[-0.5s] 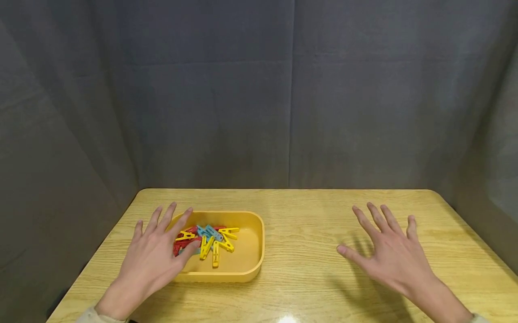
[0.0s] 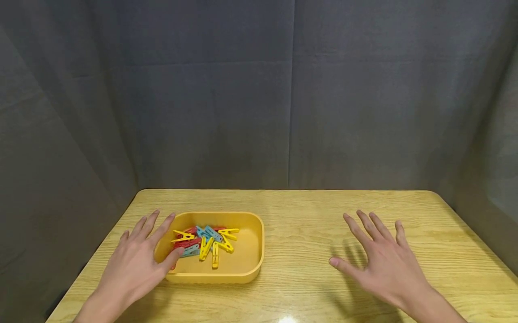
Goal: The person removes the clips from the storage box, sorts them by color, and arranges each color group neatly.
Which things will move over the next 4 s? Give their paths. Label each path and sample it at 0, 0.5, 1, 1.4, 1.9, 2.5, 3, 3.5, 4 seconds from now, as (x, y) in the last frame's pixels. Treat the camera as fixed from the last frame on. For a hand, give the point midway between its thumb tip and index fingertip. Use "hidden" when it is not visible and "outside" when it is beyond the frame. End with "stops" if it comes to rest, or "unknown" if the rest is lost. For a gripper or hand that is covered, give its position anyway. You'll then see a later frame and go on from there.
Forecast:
left hand: (187, 227) (174, 233) (175, 239) (174, 244) (175, 246) (176, 247) (181, 249) (186, 250) (186, 250)
right hand: (335, 232) (327, 240) (314, 250) (304, 256) (299, 260) (288, 263) (279, 265) (273, 266) (260, 259)

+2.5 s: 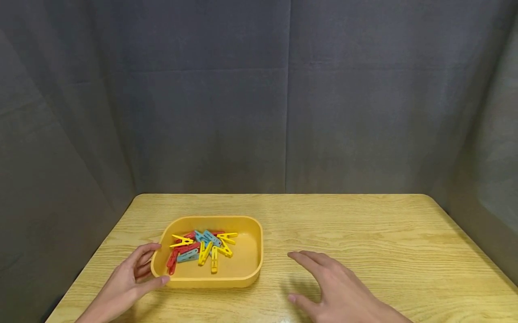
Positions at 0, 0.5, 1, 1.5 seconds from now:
left hand: (175, 252) (180, 254) (185, 255) (185, 255)
right hand: (288, 267) (278, 268) (272, 270) (260, 263)

